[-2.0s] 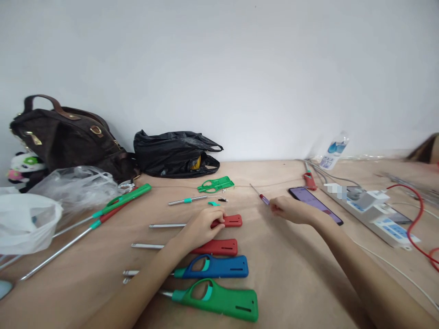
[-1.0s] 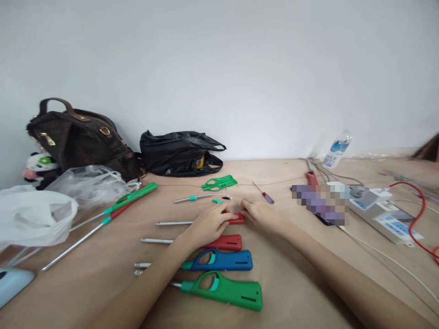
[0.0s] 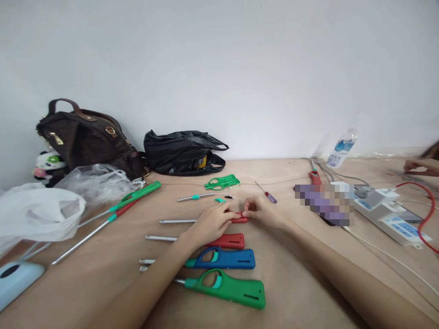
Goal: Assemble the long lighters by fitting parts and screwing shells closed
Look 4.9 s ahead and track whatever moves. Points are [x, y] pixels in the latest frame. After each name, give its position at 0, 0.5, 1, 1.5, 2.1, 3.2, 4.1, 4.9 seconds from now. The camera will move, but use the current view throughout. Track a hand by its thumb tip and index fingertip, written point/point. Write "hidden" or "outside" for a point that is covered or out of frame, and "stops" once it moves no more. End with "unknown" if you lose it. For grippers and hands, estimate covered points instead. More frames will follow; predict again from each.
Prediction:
small screwdriver with red and purple handle: [268, 195] [261, 189] [269, 184] [257, 192] [254, 194] [247, 198] [254, 194] [249, 196]
right hand: [242, 214]/[247, 215] [248, 201]/[252, 206] [270, 182]/[274, 183] [260, 183]/[261, 184] [257, 185]/[257, 186] [248, 195]/[245, 193] [257, 182]/[258, 182] [251, 192]/[243, 190]

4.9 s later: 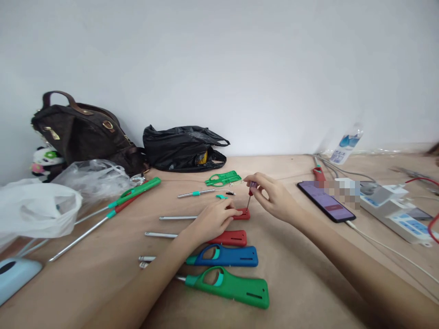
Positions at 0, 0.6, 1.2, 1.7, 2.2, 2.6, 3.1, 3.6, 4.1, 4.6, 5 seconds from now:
right hand: [254, 187]/[245, 186] [248, 188]/[255, 188] [249, 190]/[243, 182] [247, 188]/[252, 187] [247, 188]/[253, 186] [248, 187]/[251, 185] [250, 188]/[249, 190] [248, 188]/[254, 188] [250, 186]/[256, 185] [255, 186]/[251, 188] [247, 188]/[252, 187]

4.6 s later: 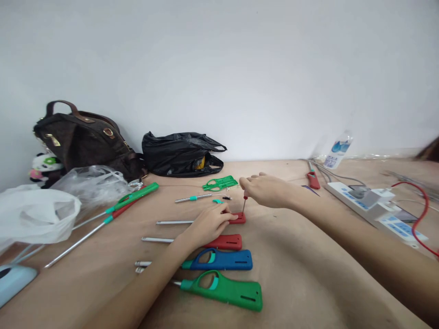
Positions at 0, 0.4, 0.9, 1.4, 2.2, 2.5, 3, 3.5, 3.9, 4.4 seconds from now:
small screwdriver with red and purple handle: [246, 197] [244, 199] [249, 197] [244, 201] [261, 195] [253, 187] stops
metal lighter nozzle with wired inner parts: [193, 198] [193, 198] [193, 198] [193, 198] [193, 198] [193, 198] [193, 198] [203, 195] [195, 195] [195, 196]
left hand: [228, 219]/[237, 220] [227, 220]/[238, 221] [227, 220]/[237, 220] [227, 220]/[238, 220] [228, 220]/[238, 221] [224, 220]/[236, 223] [212, 205]/[222, 208] [198, 199]/[206, 197] [210, 200]/[215, 201] [209, 199]/[211, 202]
right hand: [250, 191]/[246, 193] [242, 193]/[247, 192] [252, 190]/[247, 189] [240, 194]/[245, 192] [264, 198]/[268, 201] [255, 190]/[260, 190] [239, 182]/[235, 184] [229, 185]/[228, 189] [226, 187]/[226, 189] [243, 189]/[243, 194]

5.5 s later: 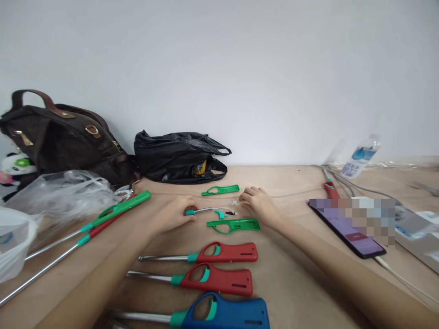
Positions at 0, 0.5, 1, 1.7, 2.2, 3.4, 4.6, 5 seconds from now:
metal lighter nozzle with wired inner parts: [192, 212] [206, 211] [209, 206] [209, 215] [209, 220] [210, 222] [216, 223] [215, 223]
left hand: [197, 217]/[199, 212] [205, 210]/[207, 212] [205, 206]/[208, 209] [203, 214]/[206, 220] [205, 219]/[204, 226] [204, 222]/[208, 225] [202, 225]/[214, 226] [204, 226]/[215, 226]
right hand: [243, 203]/[241, 203] [243, 217]/[240, 218] [251, 208]/[246, 206] [250, 215]/[245, 213] [248, 224]/[244, 224] [247, 223]/[245, 224] [249, 220]/[244, 226] [247, 221]/[240, 224]

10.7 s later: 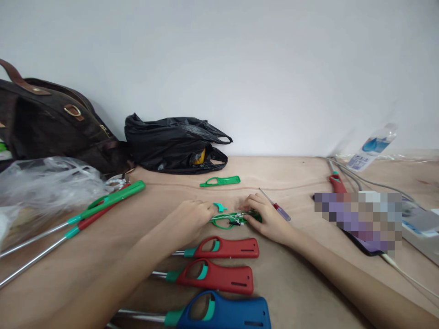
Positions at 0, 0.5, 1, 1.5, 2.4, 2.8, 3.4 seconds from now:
teal lighter trigger: [219, 207] [219, 207] [219, 207] [219, 207] [219, 207] [220, 207] [223, 222]
left hand: [201, 218]/[213, 218] [201, 218]/[213, 218] [200, 219]/[214, 218] [198, 220]/[214, 217] [206, 209]/[206, 214] [216, 204]/[217, 208] [215, 219]/[219, 223]
right hand: [247, 215]/[241, 214] [246, 216]/[237, 218] [245, 215]/[237, 220] [246, 215]/[239, 219] [247, 208]/[243, 212] [243, 191]/[238, 194] [244, 225]/[245, 225]

